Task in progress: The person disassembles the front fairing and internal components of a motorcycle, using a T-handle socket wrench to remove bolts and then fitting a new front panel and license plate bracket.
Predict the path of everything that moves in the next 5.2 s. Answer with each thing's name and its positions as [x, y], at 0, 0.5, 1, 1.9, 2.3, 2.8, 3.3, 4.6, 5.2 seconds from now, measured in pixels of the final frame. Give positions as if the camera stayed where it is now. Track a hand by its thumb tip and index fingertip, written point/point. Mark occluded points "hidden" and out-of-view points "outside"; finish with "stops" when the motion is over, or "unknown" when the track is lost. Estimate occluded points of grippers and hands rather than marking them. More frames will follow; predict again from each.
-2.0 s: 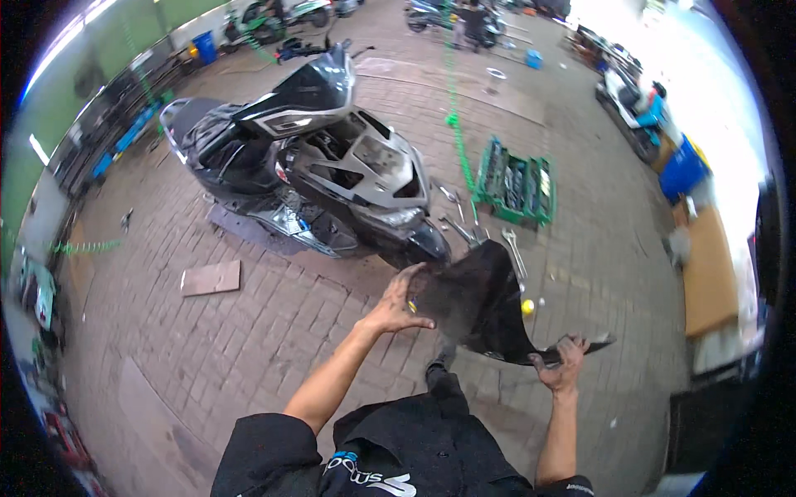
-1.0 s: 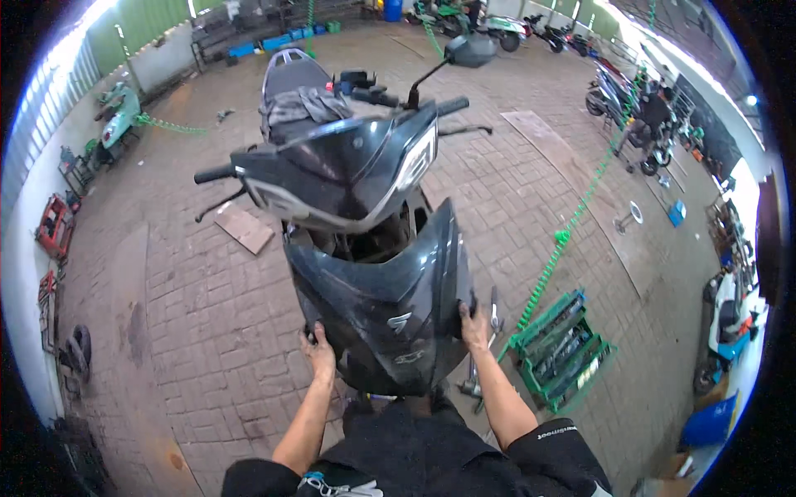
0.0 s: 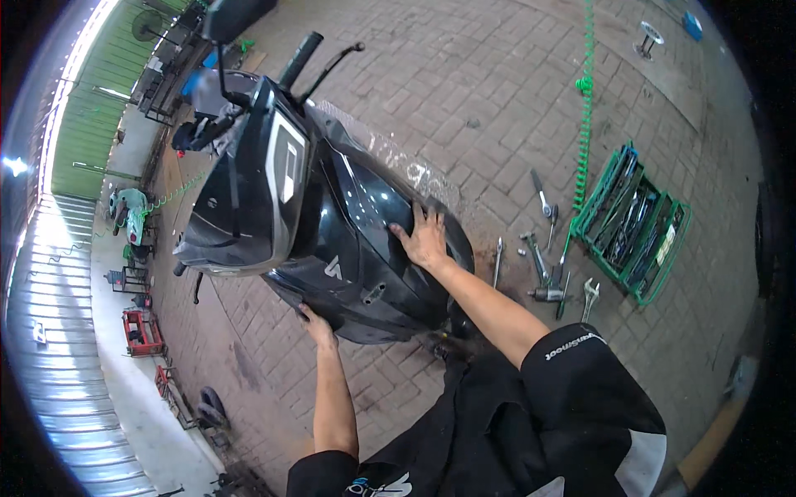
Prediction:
left hand: [300, 306]/[302, 304] [293, 314]/[296, 311] [294, 318]/[297, 315] [295, 318]/[298, 314] [292, 312]/[294, 309] [329, 255]/[289, 239] [323, 246]/[295, 238] [416, 395]/[416, 401] [387, 359]/[384, 358]
right hand: [393, 228]/[419, 200] [396, 240]/[411, 203] [397, 242]/[411, 204] [395, 245]/[413, 204] [392, 243]/[411, 203] [401, 241]/[409, 204] [406, 231]/[412, 195] [527, 268]/[531, 252] [509, 274]/[509, 261]

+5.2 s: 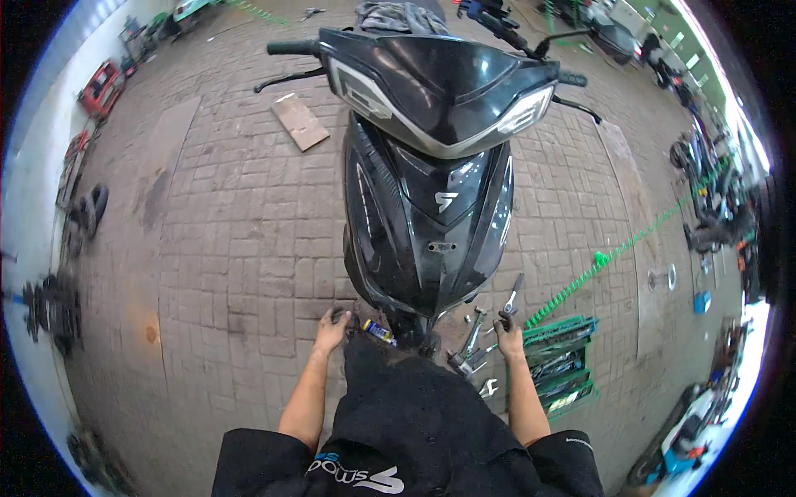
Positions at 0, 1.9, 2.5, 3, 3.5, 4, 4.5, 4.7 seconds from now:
black license plate bracket: hidden [395, 138] [395, 138] [398, 142] [339, 119] [242, 185] [278, 298] [338, 335]
left hand: [347, 314]/[336, 311] [227, 282]/[229, 286] [337, 168]/[337, 163] [383, 148]/[381, 144] [334, 131]/[334, 118] [242, 194]/[244, 195] [270, 276]/[282, 269] [330, 314]/[344, 302]
right hand: [495, 324]/[499, 315] [331, 232]/[344, 225] [392, 145]/[397, 134] [397, 143]/[399, 141] [344, 122]/[342, 116] [250, 185]/[252, 174] [279, 285]/[287, 276] [351, 323]/[362, 314]

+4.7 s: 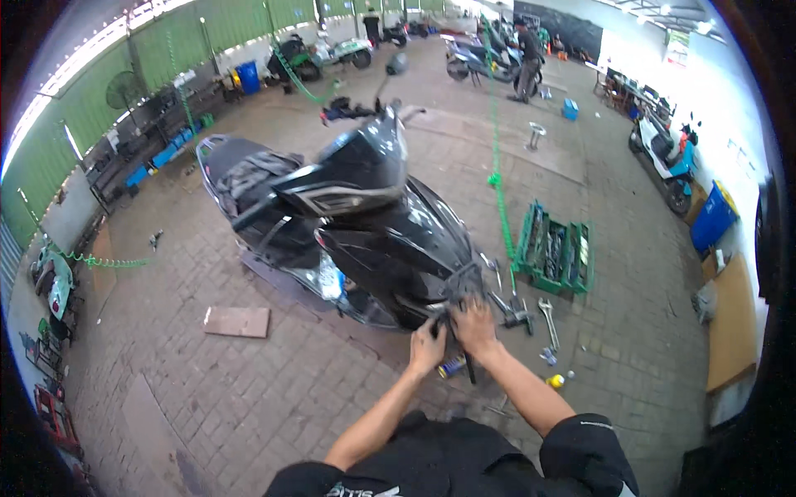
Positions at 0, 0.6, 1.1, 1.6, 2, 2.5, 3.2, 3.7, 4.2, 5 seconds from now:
black license plate bracket: [463, 321] [474, 252] [461, 241] [461, 241] [461, 243] [460, 240] [465, 244] stops
left hand: [444, 324]/[440, 315] [462, 263]/[452, 264] [451, 256]/[442, 259] [451, 275]/[442, 272] [453, 272]/[447, 271] [453, 268]/[442, 262] stops
right hand: [457, 318]/[454, 308] [470, 256]/[467, 249] [458, 247]/[454, 242] stops

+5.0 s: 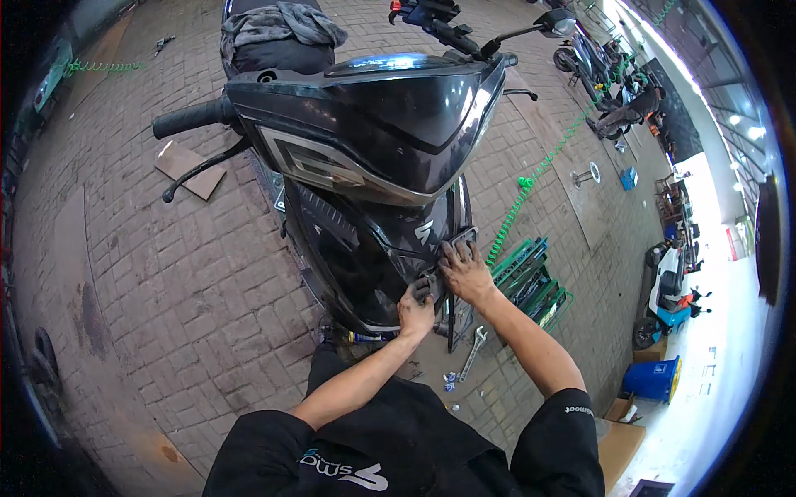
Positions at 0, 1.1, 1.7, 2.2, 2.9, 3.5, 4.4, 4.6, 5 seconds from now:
left hand: [427, 294]/[424, 282] [422, 297]/[420, 284] [426, 312]/[426, 298] [420, 299]/[418, 283] stops
right hand: [447, 276]/[442, 261] [444, 279]/[440, 265] [452, 296]/[448, 282] [441, 280]/[437, 268] stops

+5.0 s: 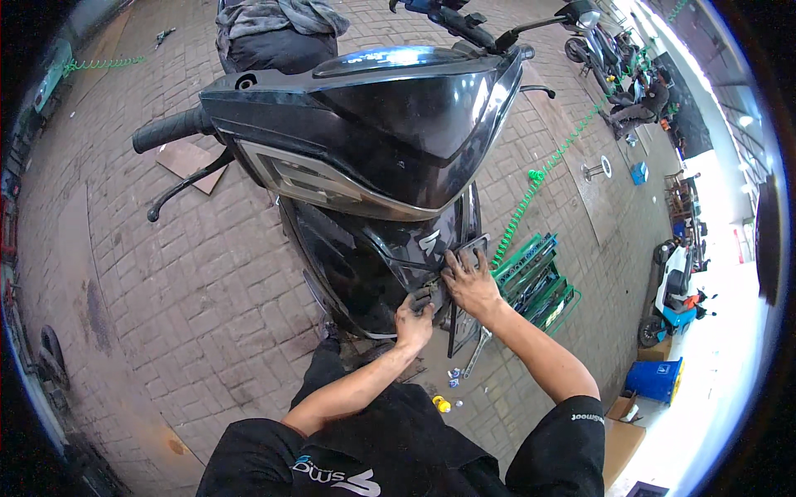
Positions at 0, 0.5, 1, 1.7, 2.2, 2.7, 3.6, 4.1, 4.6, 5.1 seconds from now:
black license plate bracket: [461, 291] [460, 289] [459, 282] [458, 286] [460, 308] [439, 345] [390, 370] [427, 377] [454, 353] [458, 313]
T-handle socket wrench: [403, 384] [403, 384] [403, 384] [403, 384] [403, 384] [403, 384] [390, 385] [400, 402] [496, 431] [470, 389]
left hand: [428, 304]/[425, 292] [426, 302]/[424, 295] [420, 302]/[418, 295] [413, 308]/[412, 300] [408, 321]/[410, 314] [394, 334]/[392, 324] [374, 364]/[371, 354] [401, 377]/[396, 363] [412, 370]/[412, 351] [416, 341]/[418, 319]
right hand: [451, 286]/[446, 271] [450, 280]/[449, 265] [431, 294]/[439, 291] [427, 296]/[432, 291] [424, 312]/[428, 306] [427, 385]/[434, 378] [367, 396]/[375, 399] [380, 415]/[380, 418] [491, 453]/[498, 448] [484, 440]/[490, 429]

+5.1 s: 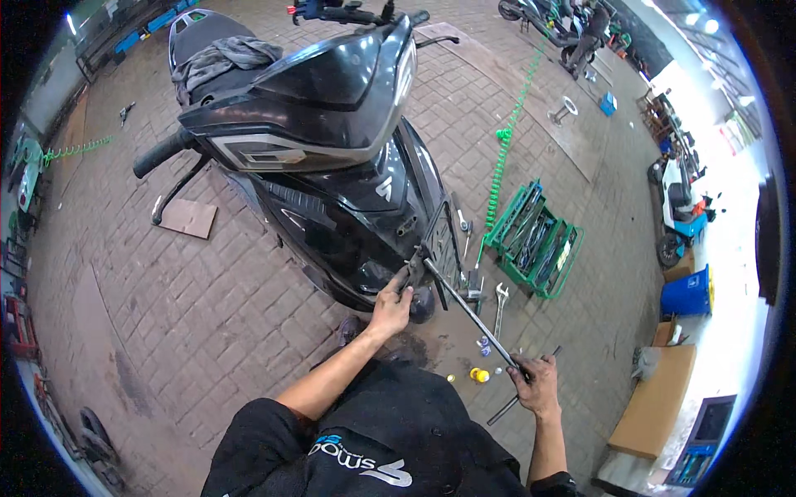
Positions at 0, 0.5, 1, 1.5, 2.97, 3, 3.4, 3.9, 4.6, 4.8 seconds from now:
black license plate bracket: [440, 251] [447, 260] [449, 271] [450, 273] [440, 242] [440, 242] [438, 237] stops
T-handle socket wrench: [480, 326] [492, 311] [503, 311] [498, 317] [485, 261] [485, 261] [483, 251] [494, 234] [496, 223] [495, 219]
left hand: [408, 287]/[406, 269] [418, 283]/[418, 264] [421, 293]/[422, 275] [414, 301]/[416, 285] [409, 256]/[411, 245] [410, 255]/[412, 244] [410, 256]/[412, 245] [414, 259]/[413, 252] [409, 252]/[408, 242] [411, 252]/[412, 243]
right hand: [509, 371]/[512, 358] [519, 359]/[521, 348] [544, 352]/[547, 340] [542, 360]/[546, 348] [527, 291]/[519, 280] [527, 288]/[519, 277] [528, 276]/[517, 264] [547, 196]/[539, 225] [566, 235]/[568, 209] [571, 236]/[568, 211]

